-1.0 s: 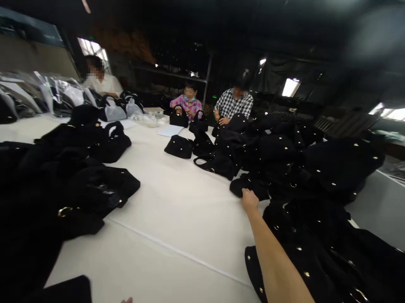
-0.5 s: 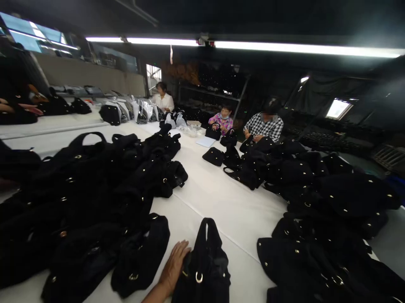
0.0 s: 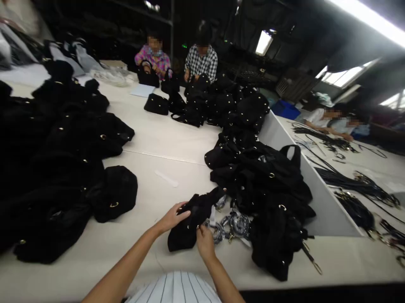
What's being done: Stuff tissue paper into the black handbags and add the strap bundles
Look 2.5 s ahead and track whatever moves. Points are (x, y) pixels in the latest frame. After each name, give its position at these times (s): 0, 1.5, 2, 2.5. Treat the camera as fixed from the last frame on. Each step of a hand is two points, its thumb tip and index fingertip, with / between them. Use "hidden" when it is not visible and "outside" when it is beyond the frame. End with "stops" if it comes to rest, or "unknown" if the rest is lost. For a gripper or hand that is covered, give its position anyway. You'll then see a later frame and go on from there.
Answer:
black handbag: (192, 221) hidden (174, 233) (181, 240)
coiled strap bundle: (216, 231) (213, 230) (184, 233) hidden

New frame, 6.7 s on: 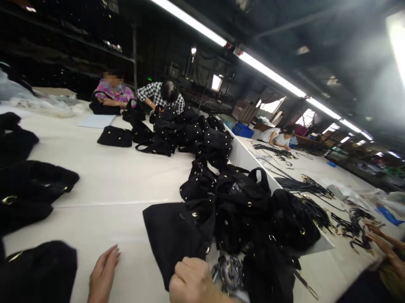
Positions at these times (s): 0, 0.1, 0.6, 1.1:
black handbag: (179, 236) (163, 261) outside outside
left hand: (118, 250)/(119, 248) (114, 260)/(121, 256) outside/(102, 302) outside/(120, 302)
right hand: (179, 276)/(181, 289) outside outside outside

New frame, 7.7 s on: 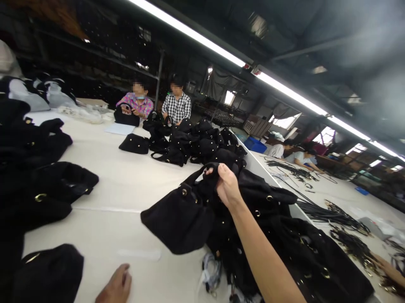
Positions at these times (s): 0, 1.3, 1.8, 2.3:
black handbag: (182, 217) outside outside outside
left hand: (132, 262)/(130, 266) outside outside outside
right hand: (219, 166)/(214, 170) outside outside (199, 290)/(201, 268)

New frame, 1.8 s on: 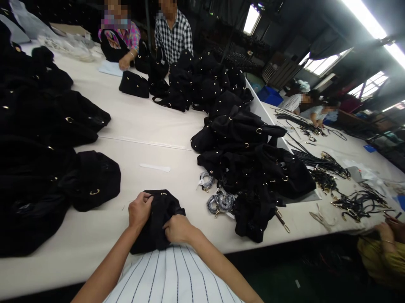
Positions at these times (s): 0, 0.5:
left hand: (153, 197)/(152, 198) (146, 203)/(146, 201)
right hand: (169, 233)/(163, 238) (197, 187)/(199, 178)

